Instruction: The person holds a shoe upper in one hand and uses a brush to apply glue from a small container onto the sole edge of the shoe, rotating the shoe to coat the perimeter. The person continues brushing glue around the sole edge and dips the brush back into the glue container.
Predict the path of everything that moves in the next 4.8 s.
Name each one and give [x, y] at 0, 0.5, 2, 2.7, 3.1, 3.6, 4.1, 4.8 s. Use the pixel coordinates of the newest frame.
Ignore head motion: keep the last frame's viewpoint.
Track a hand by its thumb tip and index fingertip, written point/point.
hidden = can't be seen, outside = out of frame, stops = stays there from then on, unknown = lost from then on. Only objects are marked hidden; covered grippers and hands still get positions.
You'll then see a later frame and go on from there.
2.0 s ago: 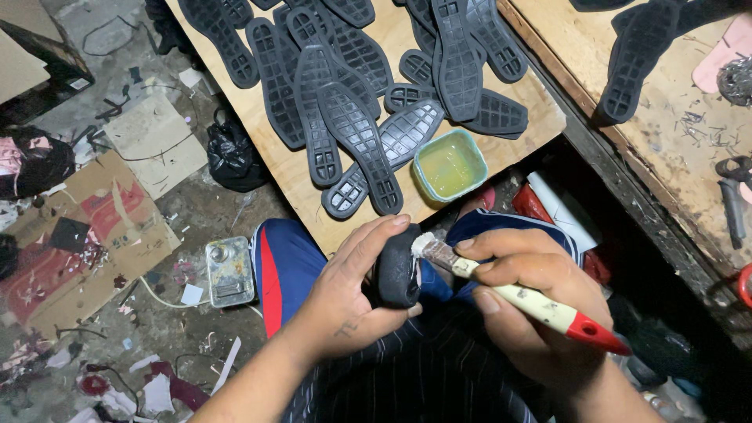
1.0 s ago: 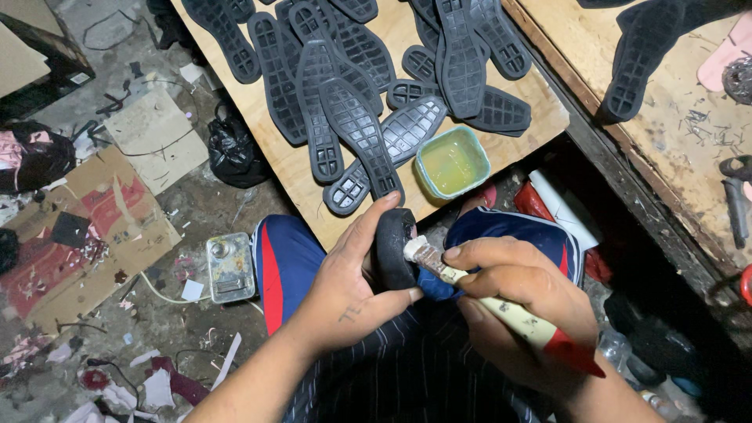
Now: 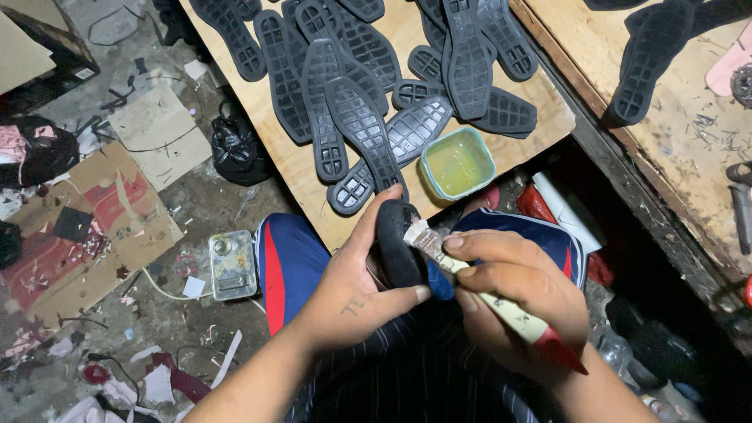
black loafer with brown trim and pink insole: [397, 247] [394, 246] [352, 238] [395, 243] [392, 244] [391, 248] [394, 243] [394, 239]
glue brush with cream and red handle: [496, 300] [487, 302] [508, 186] [531, 221] [563, 196] [547, 206] [562, 197] [545, 210]
left hand: [424, 294]/[395, 189] [422, 294]/[392, 187] [316, 213]/[356, 201] [388, 265]/[402, 186] [390, 278]/[394, 192] [389, 277]/[394, 193] [389, 280]/[390, 189] [392, 277]/[383, 185]
right hand: [458, 288]/[466, 275] [456, 296]/[461, 283] [503, 182]/[500, 178] [506, 217]/[513, 200] [532, 196]/[539, 178] [513, 206]/[521, 181] [531, 197]/[538, 174] [510, 211]/[519, 185]

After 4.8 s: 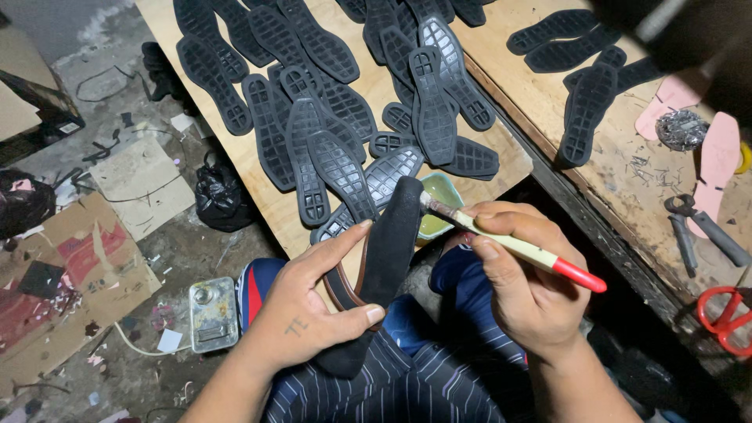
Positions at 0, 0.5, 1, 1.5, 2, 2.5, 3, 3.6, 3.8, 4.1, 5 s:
black loafer with brown trim and pink insole: [376, 277] [372, 284] [371, 286] [371, 289] [370, 288] [366, 287] [374, 292] [374, 289] [373, 289] [373, 290] [370, 283]
glue brush with cream and red handle: [512, 243] [497, 255] [488, 254] [495, 255] [487, 264] [470, 292] [492, 253] [481, 269] [480, 273] [480, 279] [486, 290]
left hand: [375, 316]/[364, 226] [372, 314]/[371, 231] [373, 308]/[379, 228] [372, 311]/[377, 234] [370, 307]/[375, 229] [365, 289]/[376, 225] [373, 299]/[381, 228] [375, 288]/[378, 222] [372, 285]/[379, 225] [372, 281]/[377, 224] [367, 277]/[371, 220]
right hand: [482, 245]/[487, 222] [465, 256]/[466, 237] [460, 256]/[474, 232] [466, 252]/[475, 232] [455, 263]/[461, 241] [445, 295]/[449, 273] [465, 258]/[469, 236] [457, 275]/[457, 253] [457, 279]/[454, 257] [456, 283]/[455, 262] [457, 294]/[460, 275]

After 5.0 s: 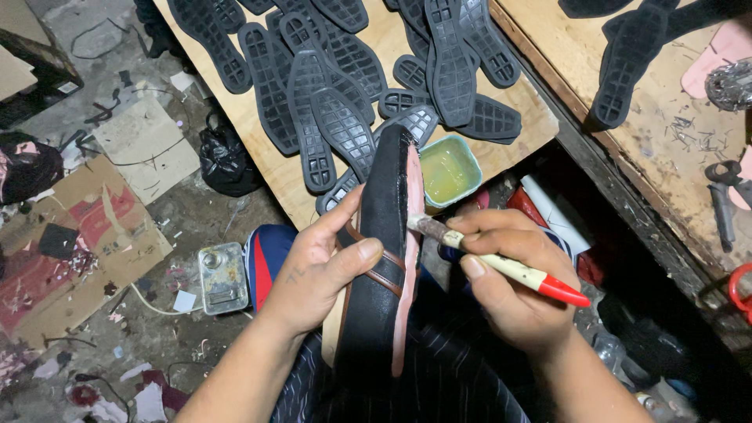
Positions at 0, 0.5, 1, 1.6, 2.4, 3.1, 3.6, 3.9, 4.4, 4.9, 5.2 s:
black loafer with brown trim and pink insole: [378, 253] [382, 253] [378, 245] [376, 237] [372, 234] [333, 238] [381, 232] [401, 230] [397, 228] [387, 214] [387, 211]
glue brush with cream and red handle: [499, 262] [492, 263] [487, 274] [502, 284] [486, 298] [493, 151] [522, 210] [504, 216] [531, 234] [517, 252] [509, 255]
left hand: [375, 247]/[380, 186] [379, 248]/[382, 186] [375, 242]/[381, 182] [371, 238]/[370, 174] [359, 230]/[361, 180] [275, 237]/[341, 228] [350, 225]/[381, 201] [376, 227]/[394, 193] [379, 236]/[381, 184] [368, 224]/[362, 177] [374, 230]/[362, 177]
right hand: [469, 266]/[473, 246] [463, 262]/[469, 245] [458, 273]/[461, 255] [466, 285]/[468, 268] [459, 294]/[459, 283] [480, 161]/[483, 146] [509, 218]/[506, 204] [482, 230]/[482, 209] [490, 240]/[499, 220] [478, 263]/[483, 242] [465, 256]/[475, 237]

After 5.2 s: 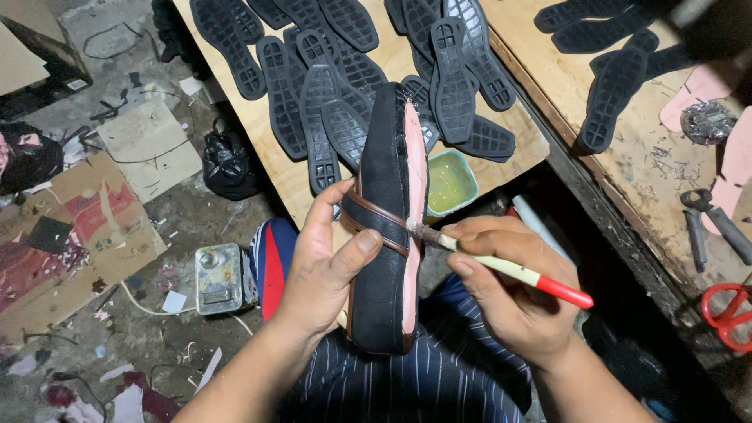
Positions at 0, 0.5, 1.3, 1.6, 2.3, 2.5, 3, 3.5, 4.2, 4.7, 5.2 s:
black loafer with brown trim and pink insole: [387, 219] [385, 217] [380, 217] [382, 216] [377, 227] [359, 221] [356, 214] [392, 211] [376, 187] [382, 191] [380, 186]
glue brush with cream and red handle: [501, 264] [507, 271] [469, 306] [505, 266] [504, 198] [468, 176] [490, 200] [492, 238] [487, 265] [500, 282] [482, 287]
left hand: [374, 235]/[364, 185] [364, 230]/[359, 183] [363, 221]/[354, 186] [369, 228]/[358, 187] [353, 226]/[367, 206] [313, 233]/[355, 215] [319, 231]/[353, 208] [369, 242]/[364, 195] [369, 242]/[341, 185] [367, 239]/[352, 183] [368, 238]/[345, 180]
right hand: [459, 264]/[470, 245] [462, 273]/[475, 255] [431, 295]/[445, 279] [465, 280]/[472, 257] [487, 202]/[487, 189] [457, 184]/[464, 176] [483, 197]/[481, 193] [471, 251]/[467, 232] [454, 267]/[458, 246] [459, 277]/[470, 257] [443, 283]/[454, 263]

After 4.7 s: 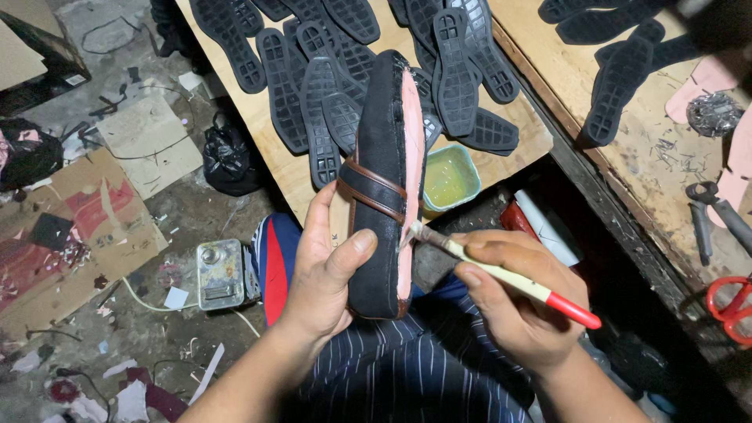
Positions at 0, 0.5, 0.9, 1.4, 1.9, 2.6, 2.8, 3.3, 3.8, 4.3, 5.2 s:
black loafer with brown trim and pink insole: [384, 186] [382, 180] [389, 192] [395, 186] [386, 183] [391, 191] [385, 193] [383, 198] [389, 203] [393, 210] [380, 210]
glue brush with cream and red handle: [504, 276] [485, 281] [496, 310] [492, 290] [485, 306] [489, 284] [486, 294] [491, 301] [492, 290] [500, 291] [526, 263]
left hand: [369, 234]/[354, 177] [370, 232]/[347, 175] [366, 226]/[361, 177] [379, 228]/[360, 170] [372, 216]/[359, 174] [376, 212]/[370, 175] [371, 207]/[368, 177] [366, 202]/[378, 187] [370, 204]/[385, 198] [368, 203]/[400, 204] [339, 209]/[380, 203]
right hand: [462, 272]/[474, 252] [446, 277]/[457, 258] [453, 307]/[464, 288] [451, 284]/[466, 263] [444, 303]/[457, 280] [456, 283]/[465, 263] [451, 294]/[460, 273] [458, 302]/[463, 283] [459, 293]/[462, 272] [467, 298]/[468, 279] [492, 266]/[495, 252]

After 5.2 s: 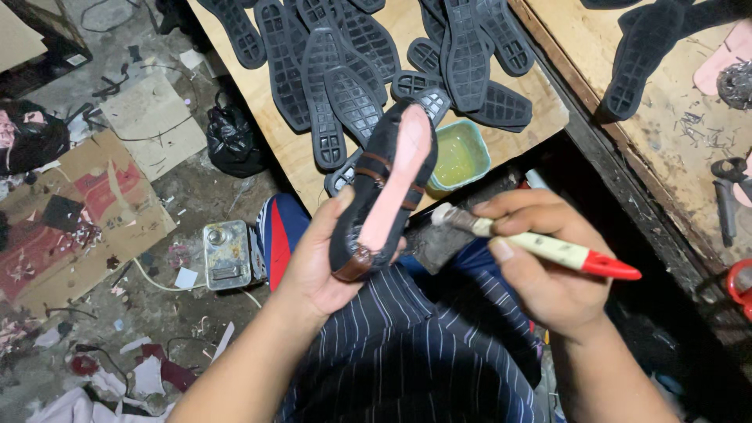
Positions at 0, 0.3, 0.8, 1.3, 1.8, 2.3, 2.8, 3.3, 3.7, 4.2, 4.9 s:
black loafer with brown trim and pink insole: [385, 190] [361, 182] [385, 243] [331, 234] [317, 200] [349, 212] [377, 214] [376, 213] [374, 207] [373, 200] [374, 199]
glue brush with cream and red handle: [536, 244] [573, 184] [528, 131] [480, 178] [507, 162] [493, 153] [525, 243] [506, 251] [492, 256] [482, 249] [472, 245]
left hand: [344, 190]/[386, 184] [304, 199]/[359, 203] [323, 244]/[395, 221] [309, 271]/[326, 170] [261, 220]/[326, 172] [342, 248]/[352, 175] [395, 267]/[391, 179] [404, 264]/[397, 186] [408, 255]/[392, 178] [400, 247]/[382, 178] [403, 245]/[382, 182]
right hand: [500, 247]/[504, 233] [549, 181]/[556, 170] [494, 185]/[531, 107] [455, 227]/[474, 157] [488, 170]/[484, 154] [476, 161]/[479, 146] [495, 252]/[501, 223] [475, 247]/[483, 219] [456, 248]/[470, 221] [446, 240]/[462, 215] [437, 235]/[452, 210]

